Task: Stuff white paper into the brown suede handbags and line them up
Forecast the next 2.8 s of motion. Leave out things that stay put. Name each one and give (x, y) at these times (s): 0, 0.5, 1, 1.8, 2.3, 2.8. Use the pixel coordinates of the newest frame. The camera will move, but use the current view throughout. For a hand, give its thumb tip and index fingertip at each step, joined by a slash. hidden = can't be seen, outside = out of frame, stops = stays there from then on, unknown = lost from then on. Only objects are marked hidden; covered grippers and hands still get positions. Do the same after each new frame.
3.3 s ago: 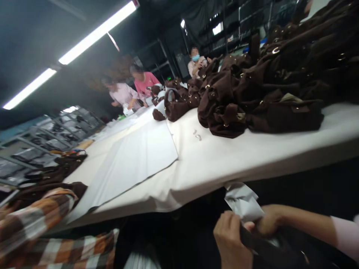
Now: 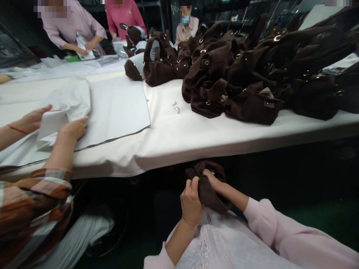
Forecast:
brown suede handbag: (209, 187) (210, 188) (208, 197) (180, 137) (188, 131) (188, 131)
left hand: (196, 192)/(199, 178) (213, 200)/(219, 195) (199, 200)/(204, 193) (144, 112)/(131, 111) (176, 130)/(183, 132) (186, 126)/(189, 125)

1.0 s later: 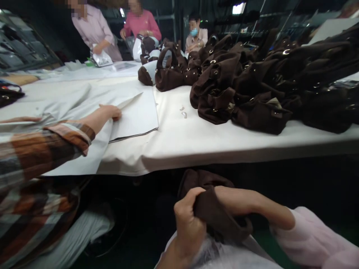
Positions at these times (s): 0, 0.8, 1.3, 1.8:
brown suede handbag: (212, 202) (187, 141) (195, 136) (195, 136)
left hand: (202, 204)/(208, 197) (158, 115)/(147, 114) (184, 134)/(190, 136) (193, 131)/(196, 130)
right hand: (212, 211)/(209, 214) (200, 128)/(196, 125) (210, 118)/(210, 114) (218, 122)/(216, 118)

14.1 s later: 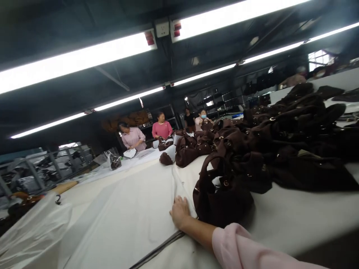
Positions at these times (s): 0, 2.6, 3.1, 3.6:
large white paper sheet: (126, 220) hidden outside outside

